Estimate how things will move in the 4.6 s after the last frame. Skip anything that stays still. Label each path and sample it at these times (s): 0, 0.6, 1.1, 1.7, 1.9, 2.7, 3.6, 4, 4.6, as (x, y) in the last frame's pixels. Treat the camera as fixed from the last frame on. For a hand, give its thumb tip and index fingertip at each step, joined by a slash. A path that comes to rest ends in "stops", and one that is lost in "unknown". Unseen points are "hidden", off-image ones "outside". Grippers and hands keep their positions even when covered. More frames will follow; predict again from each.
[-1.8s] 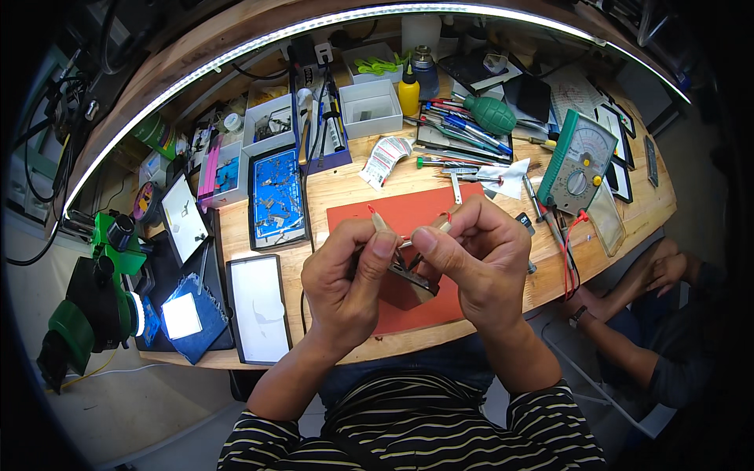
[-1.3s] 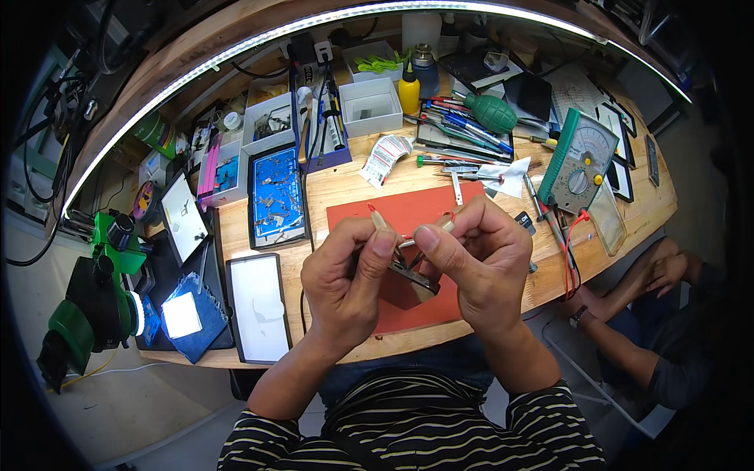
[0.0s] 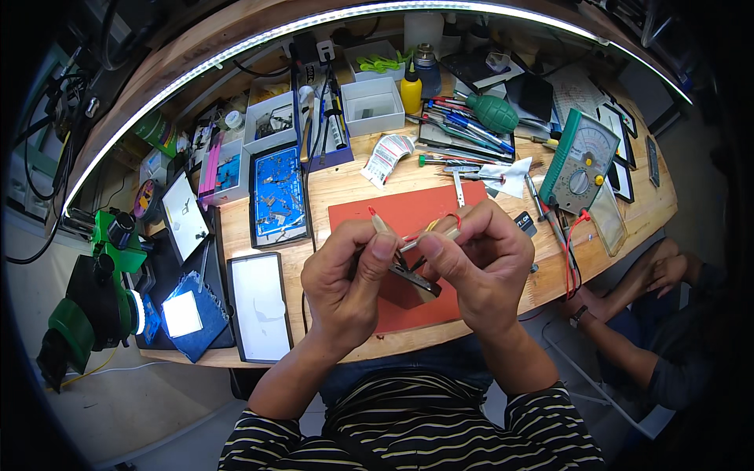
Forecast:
right hand: (429, 243)/(450, 240) (426, 248)/(449, 244) (434, 248)/(453, 245) (436, 246)/(457, 244) (434, 247)/(455, 245) (433, 235)/(453, 237) (432, 248)/(457, 240) (435, 245)/(459, 239) (448, 240)/(465, 239)

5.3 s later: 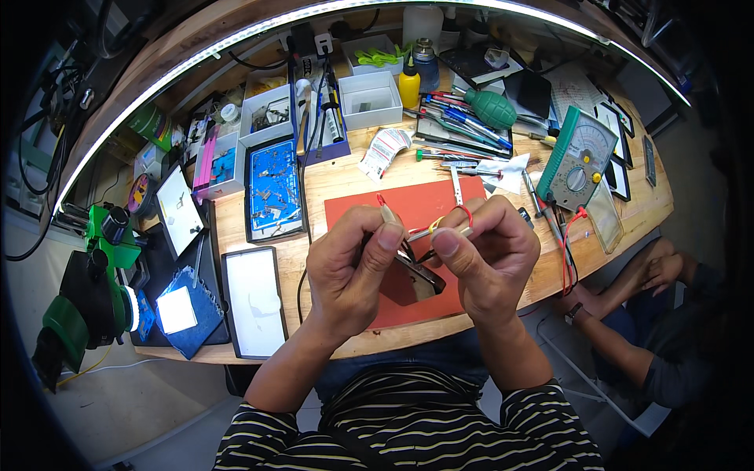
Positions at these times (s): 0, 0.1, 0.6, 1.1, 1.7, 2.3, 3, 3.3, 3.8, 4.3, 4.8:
probe tools joined by red wire: (429, 231) (428, 231) (427, 240) (427, 245) (426, 242) (423, 242) (421, 241) (424, 238) (438, 233) (551, 210) (663, 211)
left hand: (392, 233)/(393, 238) (392, 232)/(394, 236) (392, 232)/(394, 237) (390, 235)/(392, 239) (390, 235)/(392, 239) (390, 235)/(393, 238) (388, 236)/(393, 240) (390, 235)/(392, 239) (398, 236)/(403, 233) (420, 238)/(398, 200) (450, 302)/(396, 214)
right hand: (439, 242)/(461, 238) (436, 244)/(461, 238) (434, 247)/(463, 247) (432, 247)/(461, 248) (431, 244)/(461, 246) (430, 243)/(459, 243) (433, 240)/(460, 240) (435, 239)/(462, 240) (464, 230)/(488, 228) (670, 217)/(667, 213) unknown

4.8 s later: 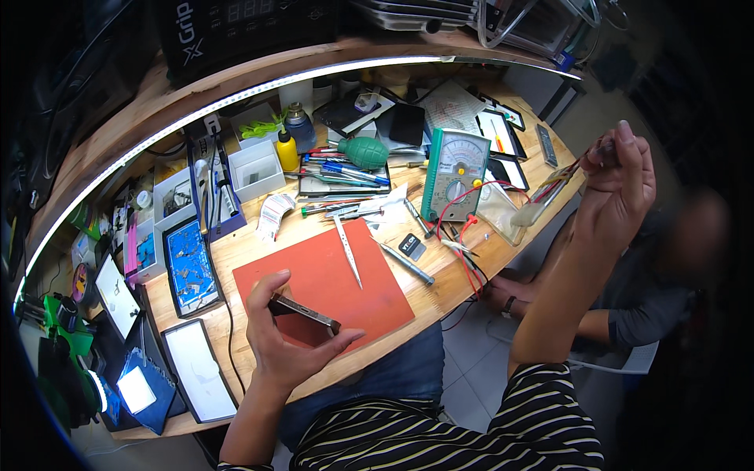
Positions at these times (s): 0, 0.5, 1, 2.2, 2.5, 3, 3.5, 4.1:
black smartphone with gold frame: (300, 320) (294, 321) (312, 320) (276, 330) (274, 331) (265, 340) (282, 336) (291, 334)
probe tools joined by red wire: (551, 188) (549, 138) (534, 160) (485, 170) (485, 170) (485, 170) hidden hidden
silver precision screwdriver: (405, 261) (405, 261) (405, 261) (289, 275) (291, 286) (350, 298) (369, 318) (365, 315)
left hand: (352, 333)/(277, 271) (333, 338)/(270, 273) (326, 348)/(304, 272) (301, 350)/(280, 284) (304, 350)/(276, 287) (292, 359)/(274, 292) (302, 361)/(299, 294) (304, 353)/(296, 301)
right hand: (628, 134)/(621, 140) (566, 98)/(568, 106) (531, 154)/(538, 166) (276, 312)/(300, 312) (269, 342)/(297, 329) (377, 301)/(359, 296) (383, 307)/(384, 305) (375, 298)/(381, 301)

